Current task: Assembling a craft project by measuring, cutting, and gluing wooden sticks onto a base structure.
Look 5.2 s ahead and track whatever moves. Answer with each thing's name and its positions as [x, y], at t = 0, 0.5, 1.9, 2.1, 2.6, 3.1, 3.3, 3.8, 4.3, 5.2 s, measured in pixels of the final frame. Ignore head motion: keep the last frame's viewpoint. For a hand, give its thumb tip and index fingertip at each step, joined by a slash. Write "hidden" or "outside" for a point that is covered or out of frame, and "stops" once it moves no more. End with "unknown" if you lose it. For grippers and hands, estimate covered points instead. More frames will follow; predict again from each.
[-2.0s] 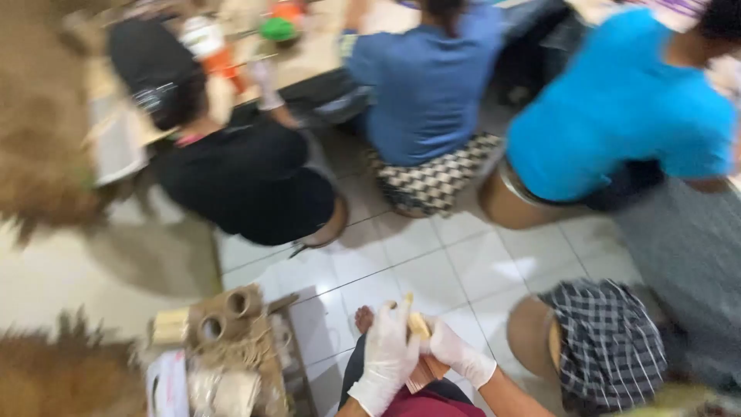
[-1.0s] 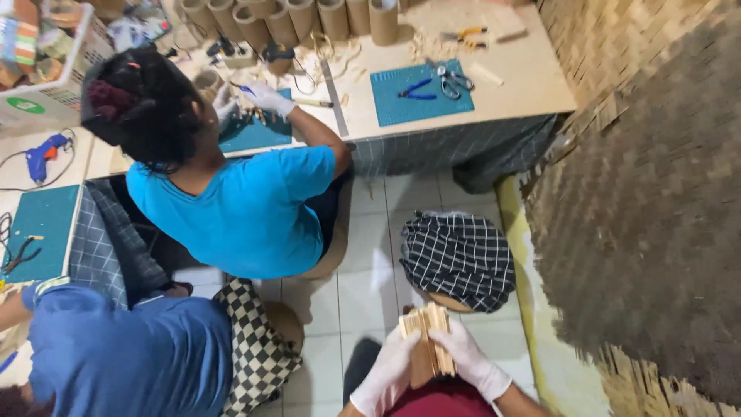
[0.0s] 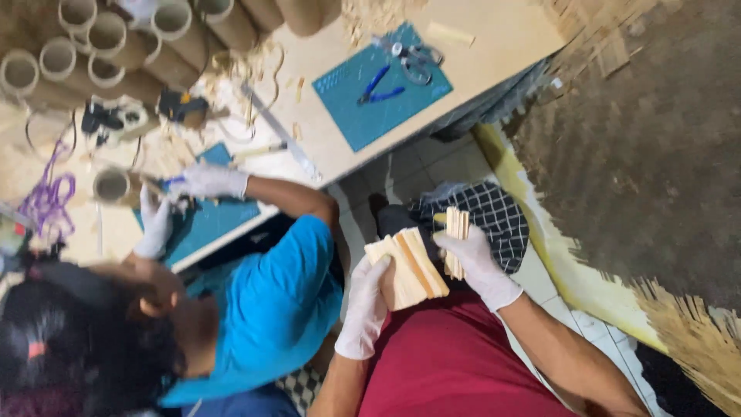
flat pack of wooden sticks: [406, 269] [391, 258] [553, 153] [565, 138] [555, 123] stops
bundle of loose wooden sticks: [456, 242] [467, 229] [593, 157] [638, 145] [629, 140] [621, 132] [611, 141] [584, 143] [583, 152] [583, 152]
left hand: [386, 253]/[385, 249] [386, 255]/[377, 246] [547, 149]/[553, 114] [562, 129]/[572, 95] [602, 138]/[608, 117] [595, 110]/[593, 113] [583, 90]/[581, 94] [581, 95]/[578, 96] [579, 102]/[573, 100] [525, 79]/[519, 78]
right hand: [429, 239]/[439, 236] [448, 240]/[447, 230] [577, 158]/[587, 159] [622, 131]/[626, 138] [623, 123]/[624, 131] [611, 126]/[616, 125] [595, 141]/[599, 133] [580, 146]/[590, 134] [582, 117]/[601, 91] [563, 74]/[563, 52]

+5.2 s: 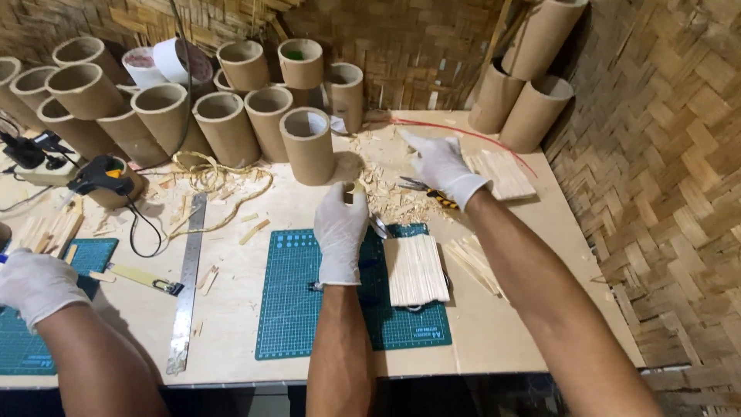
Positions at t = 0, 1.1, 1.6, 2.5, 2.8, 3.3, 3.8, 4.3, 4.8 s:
flat pack of wooden sticks: [416, 270] [430, 242] [328, 221] [304, 226] [293, 223] [294, 220] [308, 216] [326, 213] [340, 209]
black and white handled scissors: [386, 235] [386, 235] [397, 261] [406, 249] [376, 255] [369, 249] [367, 243] [375, 228] [388, 220]
left hand: [359, 191]/[353, 188] [425, 255]/[421, 237] [320, 223]/[316, 206] [240, 220]/[309, 193] [232, 220]/[276, 186] [237, 222]/[289, 182] [251, 218]/[300, 177] [291, 218]/[310, 197] [340, 213]/[329, 206]
right hand: [413, 159]/[399, 130] [444, 228]/[452, 198] [398, 296]/[417, 272] [399, 287]/[400, 233] [379, 285]/[383, 244] [381, 288]/[384, 235] [376, 281]/[383, 230] [378, 262]/[393, 219] [392, 252]/[408, 214]

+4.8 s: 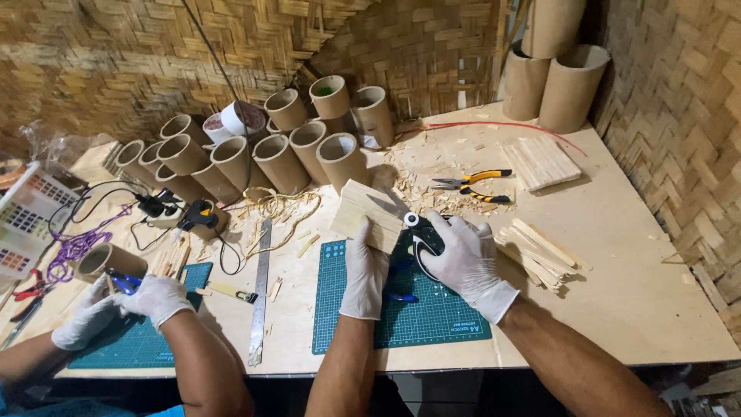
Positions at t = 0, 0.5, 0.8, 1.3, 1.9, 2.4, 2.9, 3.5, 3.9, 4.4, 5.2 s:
flat pack of wooden sticks: [368, 217] [373, 215] [370, 217] [375, 217] [377, 219] [342, 220] [348, 236] [351, 240] [350, 239] [323, 231] [316, 236]
black and white handled scissors: [413, 221] [413, 220] [407, 224] [411, 219] [412, 221] [433, 237] [448, 262] stops
small handful of wooden sticks: hidden hidden hidden hidden [377, 181] [384, 199] [396, 207] [402, 195] [376, 218] [358, 192] [374, 191]
left hand: [367, 220]/[360, 215] [371, 220]/[369, 215] [358, 220]/[364, 217] [366, 221]/[369, 218] [376, 222]/[370, 220] [334, 214]/[333, 213] [334, 224]/[338, 227] [335, 222]/[337, 230] [333, 223]/[338, 228] [297, 220]/[314, 214] [291, 228]/[304, 224]
right hand: [418, 250]/[428, 212] [416, 249]/[426, 209] [414, 251]/[418, 209] [418, 247]/[424, 207] [424, 249]/[425, 216] [441, 260]/[448, 249] [421, 225]/[421, 218] [420, 199]/[412, 193] [376, 237]/[364, 224] [362, 201]/[353, 202] [378, 200]/[383, 189]

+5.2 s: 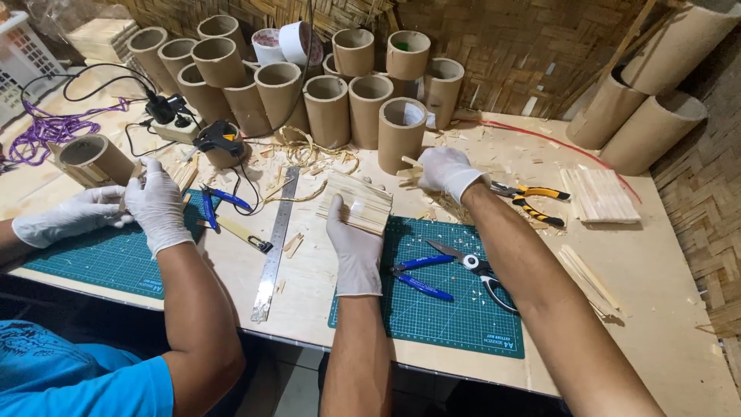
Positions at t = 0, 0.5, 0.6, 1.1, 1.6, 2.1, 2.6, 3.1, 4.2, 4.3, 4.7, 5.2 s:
flat pack of wooden sticks: [357, 204] [362, 202] [366, 203] [408, 206] [463, 210] [524, 241] [546, 243] [548, 240] [580, 276] [584, 280] [591, 278] [578, 278]
small handful of wooden sticks: [415, 171] [466, 165] [499, 178] [580, 252] [582, 271] hidden hidden hidden hidden hidden hidden hidden
left hand: [335, 188]/[345, 187] [339, 189]/[350, 186] [342, 188]/[354, 185] [392, 188]/[397, 178] [445, 198]/[451, 193] [516, 208]/[514, 221] [549, 186]/[543, 222] [539, 185]/[542, 205] [460, 170]/[471, 155] [473, 154]/[471, 147] [534, 255]/[538, 224] [548, 355]/[537, 305]
right hand: [421, 183]/[428, 173] [459, 181]/[473, 177] [496, 199]/[512, 198] [573, 282]/[590, 273] [584, 290]/[597, 277] [555, 197]/[534, 203] [535, 224]/[533, 215] [538, 214]/[539, 207] [578, 251]/[593, 248] [583, 249]/[596, 248] [573, 269]/[589, 233] [563, 297]/[603, 244]

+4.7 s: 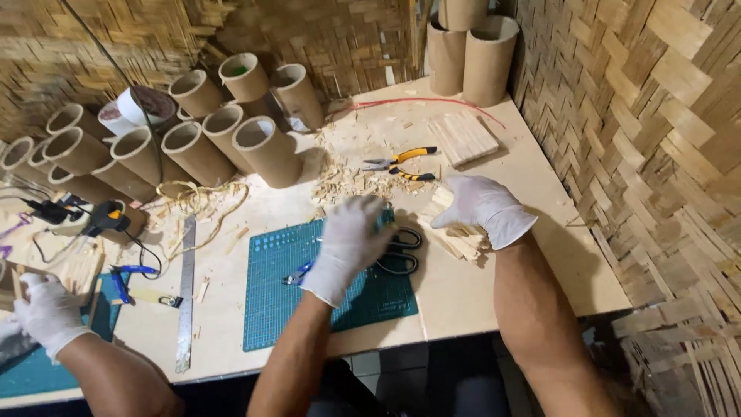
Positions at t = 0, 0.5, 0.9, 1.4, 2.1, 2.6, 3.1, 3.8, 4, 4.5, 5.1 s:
flat pack of wooden sticks: [456, 226] [448, 228] [462, 232] [465, 240] [468, 240] [472, 236] [468, 236] [481, 235] [481, 235] [481, 235] [483, 243]
left hand: [393, 225]/[387, 197] [415, 311]/[400, 270] [364, 318]/[348, 284] [343, 310]/[327, 287] [348, 321]/[337, 293] [334, 314]/[319, 288] [325, 305]/[309, 289] [348, 293]/[335, 272] [401, 253]/[401, 220] [428, 227]/[429, 217] [470, 264]/[451, 213]
right hand: [432, 225]/[447, 186] [435, 252]/[457, 193] [460, 248]/[476, 201] [467, 227]/[470, 206] [472, 240]/[462, 195] [478, 237]/[480, 214] [455, 274]/[461, 219] [505, 294]/[528, 251] [522, 294]/[542, 250] [505, 274]/[515, 237] [461, 198]/[476, 181]

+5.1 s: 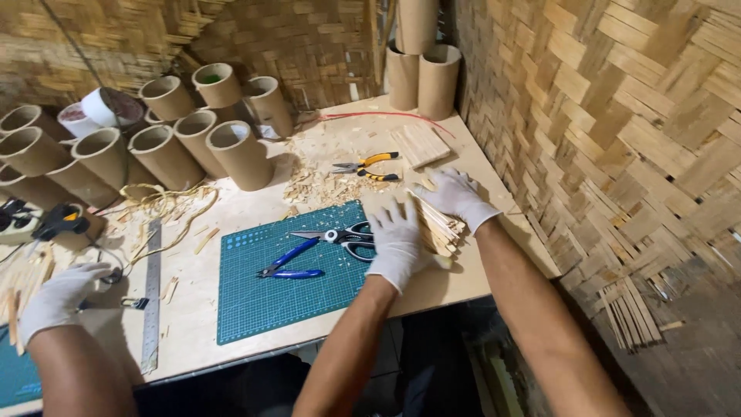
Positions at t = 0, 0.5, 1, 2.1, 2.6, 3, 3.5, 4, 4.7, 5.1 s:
flat pack of wooden sticks: [435, 222] [439, 225] [409, 211] stops
black and white handled scissors: [342, 237] [342, 237] [342, 237] [321, 216] [314, 215] [303, 212] [310, 209] stops
single flat wooden stick: hidden hidden hidden hidden hidden hidden hidden [408, 187] [331, 187] [239, 177]
left hand: [425, 242]/[406, 197] [429, 224]/[417, 199] [361, 269]/[322, 224] [305, 279]/[284, 255] [304, 260]/[297, 225] [253, 187]/[247, 176] [249, 199]/[246, 163] [265, 186]/[257, 163] [330, 207]/[326, 200] [249, 181]/[246, 179]
right hand: [415, 185]/[428, 172] [415, 196]/[421, 182] [417, 228]/[419, 202] [337, 223]/[334, 203] [328, 225]/[328, 209] [301, 236]/[301, 219] [404, 186]/[404, 181] [411, 180]/[410, 177] [333, 180]/[337, 171] [387, 241]/[394, 239]

